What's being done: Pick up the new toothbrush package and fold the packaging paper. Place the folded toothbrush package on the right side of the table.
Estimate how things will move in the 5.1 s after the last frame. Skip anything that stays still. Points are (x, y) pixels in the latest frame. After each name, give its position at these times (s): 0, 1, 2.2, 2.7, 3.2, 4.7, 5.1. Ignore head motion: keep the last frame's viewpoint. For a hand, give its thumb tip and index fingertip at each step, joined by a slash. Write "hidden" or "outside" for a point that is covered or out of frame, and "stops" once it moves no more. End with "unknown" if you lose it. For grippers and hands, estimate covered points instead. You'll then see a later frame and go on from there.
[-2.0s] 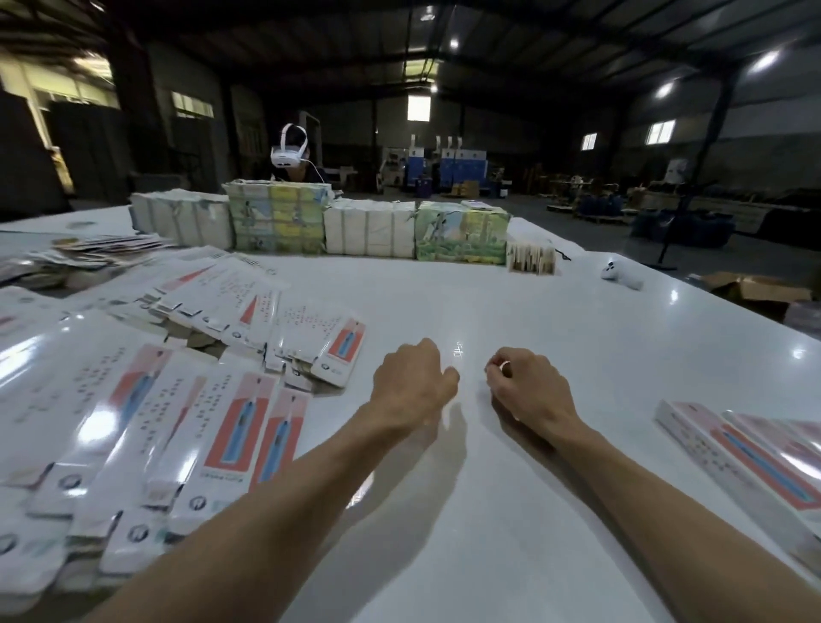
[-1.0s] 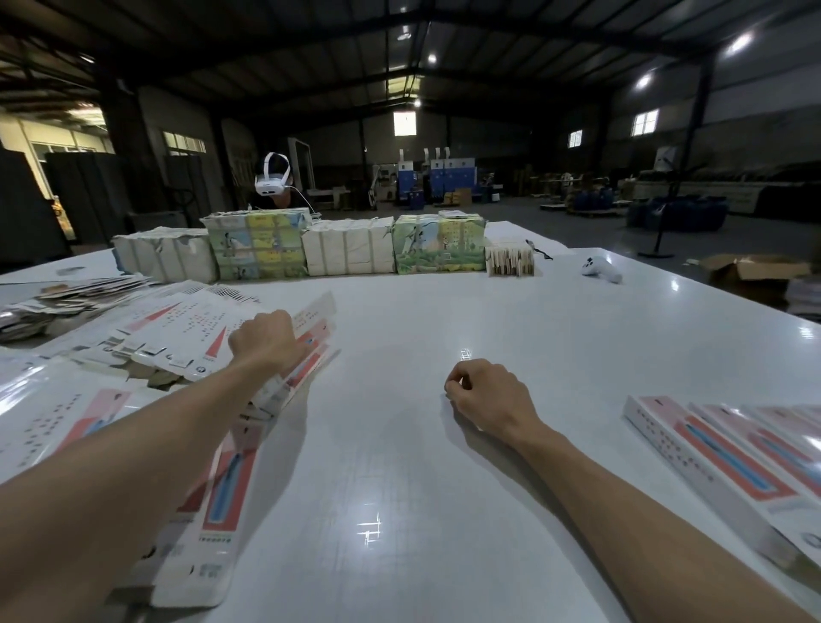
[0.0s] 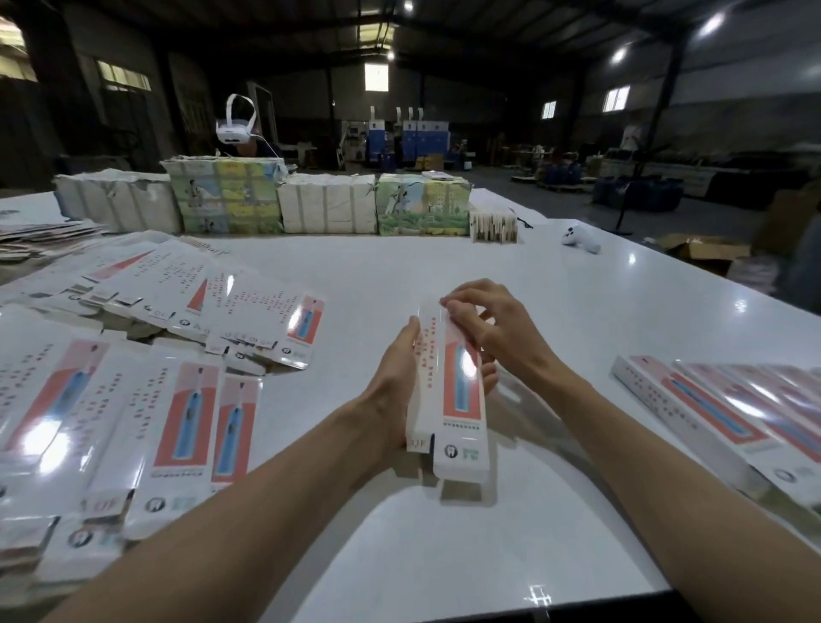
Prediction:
white and pink toothbrush package: (453, 388) (424, 364) (438, 394) (439, 400) (434, 393) (526, 341) (671, 407)
left hand: (422, 318)/(452, 351) (409, 309)/(443, 330) (483, 365)/(448, 316) (483, 366)/(440, 302) (470, 359)/(431, 302) (434, 322)/(427, 324) (449, 346)/(452, 337)
right hand: (452, 304)/(444, 307) (439, 304)/(443, 285) (465, 296)/(449, 299) (462, 298)/(449, 302) (448, 308)/(436, 305) (518, 364)/(525, 326) (667, 419)/(671, 364)

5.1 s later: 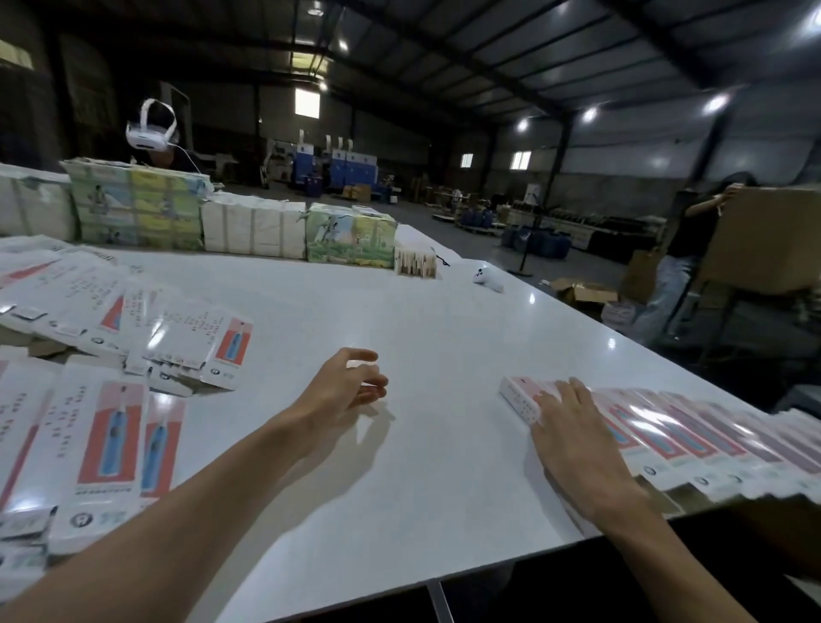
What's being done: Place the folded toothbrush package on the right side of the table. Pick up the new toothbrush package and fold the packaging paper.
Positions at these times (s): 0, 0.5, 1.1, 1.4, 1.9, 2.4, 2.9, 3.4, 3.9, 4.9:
white and pink toothbrush package: (545, 417) (562, 423) stops
white and pink toothbrush package: (216, 343) (216, 343) (225, 336) (216, 329) (341, 346) (381, 397) (377, 400) (355, 391) (370, 389) (366, 414)
left hand: (375, 368)/(378, 360) (361, 383)/(376, 379) (254, 339)/(205, 320) (229, 333)/(191, 313) (347, 337)/(343, 330) (381, 349)/(392, 367) (362, 333)/(406, 367) (346, 332)/(379, 369) (349, 333)/(340, 312) (403, 391)/(379, 337)
right hand: (542, 426)/(546, 383) (391, 351)/(399, 361) (380, 374)/(375, 383) (377, 372)/(372, 379) (381, 360)/(376, 371) (390, 328)/(383, 317) (386, 325)/(382, 331) (374, 333)/(380, 312) (377, 327)/(380, 314) (396, 337)/(387, 330)

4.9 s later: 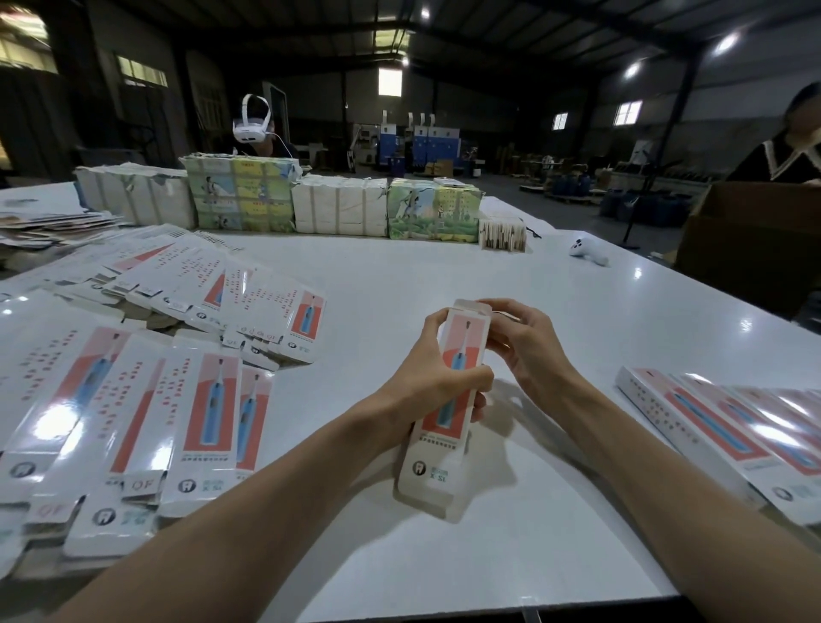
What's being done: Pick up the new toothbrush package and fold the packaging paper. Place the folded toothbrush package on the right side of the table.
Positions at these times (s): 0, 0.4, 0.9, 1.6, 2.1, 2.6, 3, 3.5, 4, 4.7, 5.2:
white and pink toothbrush package: (448, 401) (445, 403) (448, 405) (436, 399) (458, 391) (436, 352) (571, 369) (691, 414) stops
white and pink toothbrush package: (195, 416) (195, 416) (195, 416) (195, 416) (195, 416) (195, 416) (195, 416) (195, 416) (195, 416) (184, 420) (230, 333)
left hand: (490, 377)/(462, 316) (493, 378)/(459, 315) (495, 380)/(457, 304) (480, 368)/(442, 311) (447, 315)/(440, 316) (403, 289)/(421, 303) (449, 354)/(468, 350) (461, 368)/(482, 369) (430, 350)/(426, 348) (235, 405)/(162, 377) (263, 302)/(260, 304)
right hand: (482, 316)/(472, 308) (482, 296)/(470, 310) (482, 310)/(471, 314) (461, 316)/(452, 309) (463, 317)/(466, 308) (428, 362)/(435, 322) (557, 387)/(560, 350) (640, 409)/(651, 369) (447, 345)/(448, 353) (449, 354)/(442, 363) (450, 354)/(440, 364)

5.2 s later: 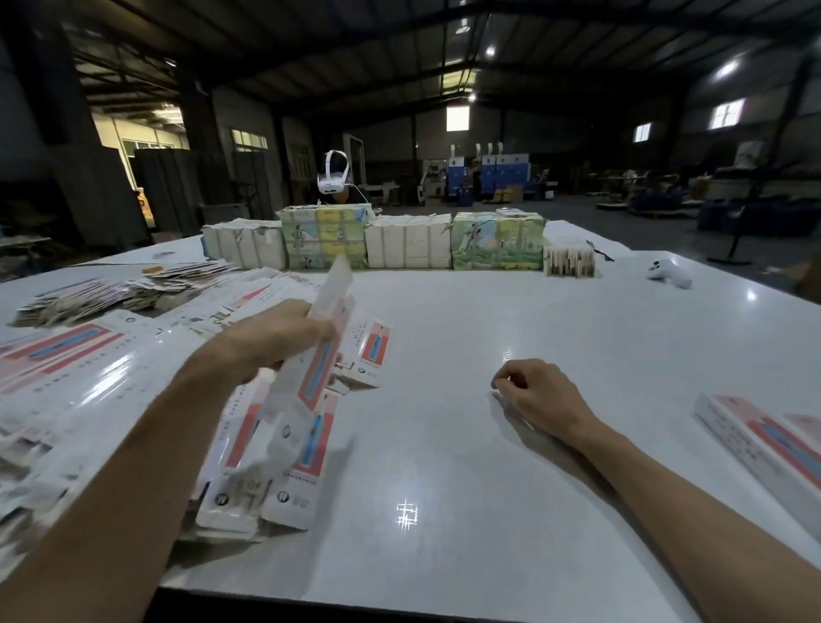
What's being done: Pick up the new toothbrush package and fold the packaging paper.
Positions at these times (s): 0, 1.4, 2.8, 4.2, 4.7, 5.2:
white and pink toothbrush package: (310, 360) (483, 423) (485, 407) (487, 421) (486, 418) (499, 397)
left hand: (337, 333)/(334, 335) (485, 329)/(516, 379) (525, 385)/(485, 328) (536, 399)/(507, 332) (529, 389)/(491, 341) (464, 322)/(482, 338)
right hand: (505, 381)/(495, 391) (503, 333)/(497, 353) (509, 339)/(502, 336) (529, 340)/(517, 341) (511, 343)/(503, 342) (495, 352)/(486, 344)

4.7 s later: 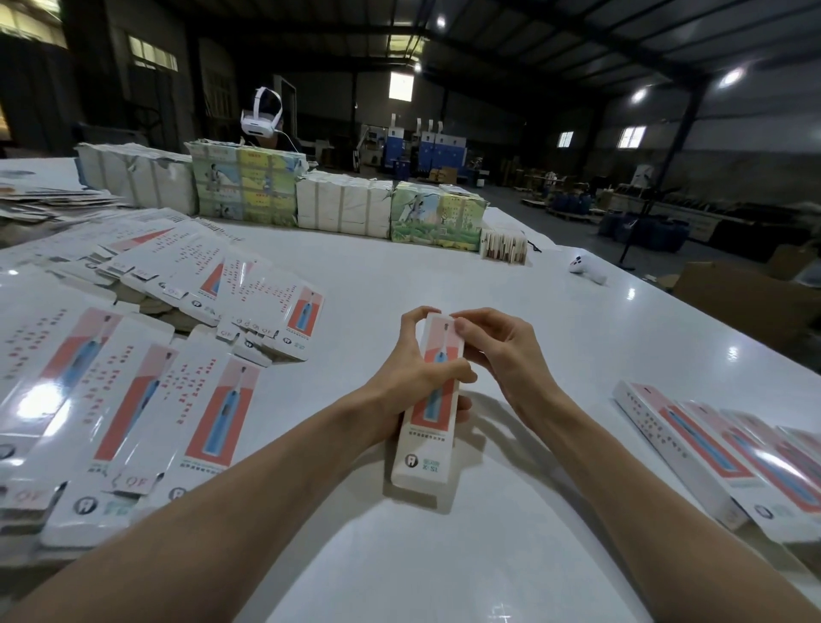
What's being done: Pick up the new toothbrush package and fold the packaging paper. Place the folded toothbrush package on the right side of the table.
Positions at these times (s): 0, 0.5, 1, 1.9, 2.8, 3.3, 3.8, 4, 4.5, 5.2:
white and pink toothbrush package: (431, 401) (445, 379) (430, 362) (674, 431) (692, 449) stops
white and pink toothbrush package: (287, 315) (287, 315) (287, 315) (287, 315) (287, 315) (290, 305) (324, 283) (403, 303) (433, 376) (431, 394)
left hand: (474, 371)/(438, 318) (413, 295)/(427, 315) (414, 286)/(416, 296) (459, 372)/(477, 364) (379, 313)/(362, 303) (314, 315)/(259, 277) (343, 266)/(326, 275) (407, 288)/(404, 295) (424, 316)/(448, 345) (431, 320)/(468, 368)
right hand: (460, 322)/(451, 321) (442, 330)/(432, 321) (412, 356)/(425, 312) (657, 445)/(662, 410) (461, 354)/(453, 362) (460, 352)/(450, 359) (459, 356)/(449, 362) (461, 354)/(450, 361) (468, 315)/(467, 298) (464, 313)/(457, 330)

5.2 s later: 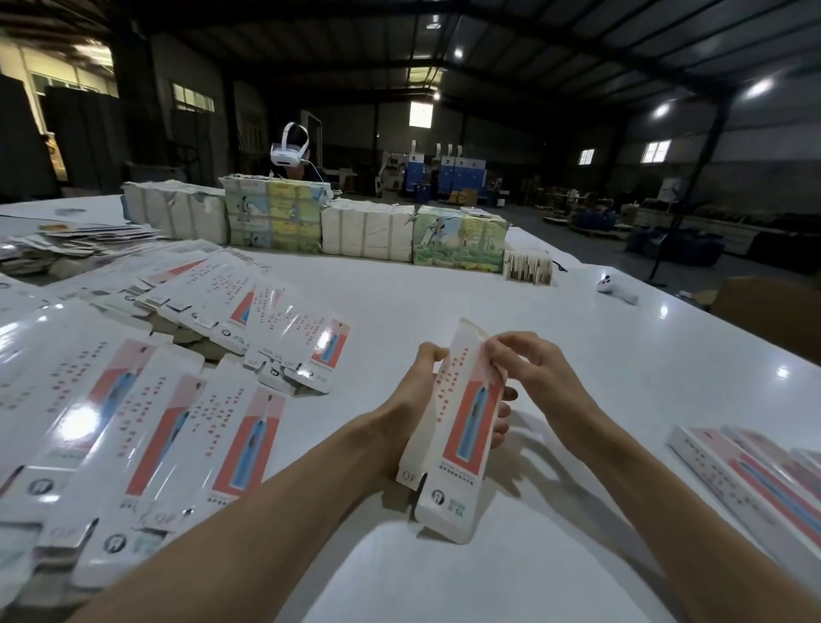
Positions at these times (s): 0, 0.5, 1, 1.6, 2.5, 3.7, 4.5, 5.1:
white and pink toothbrush package: (459, 426) (463, 418) (466, 403) (468, 413) (459, 435) (451, 430) (478, 411) (547, 392)
left hand: (457, 347)/(497, 399) (475, 340)/(499, 398) (443, 340)/(464, 356) (510, 389)/(456, 323) (516, 412)/(485, 347) (499, 410)/(465, 337) (451, 332)/(452, 343) (458, 354)/(456, 362)
right hand: (490, 339)/(484, 357) (503, 330)/(477, 341) (482, 337)/(486, 322) (485, 341)/(481, 327) (509, 348)/(497, 344) (491, 349)/(486, 344) (456, 368)/(452, 357) (533, 413)/(542, 391)

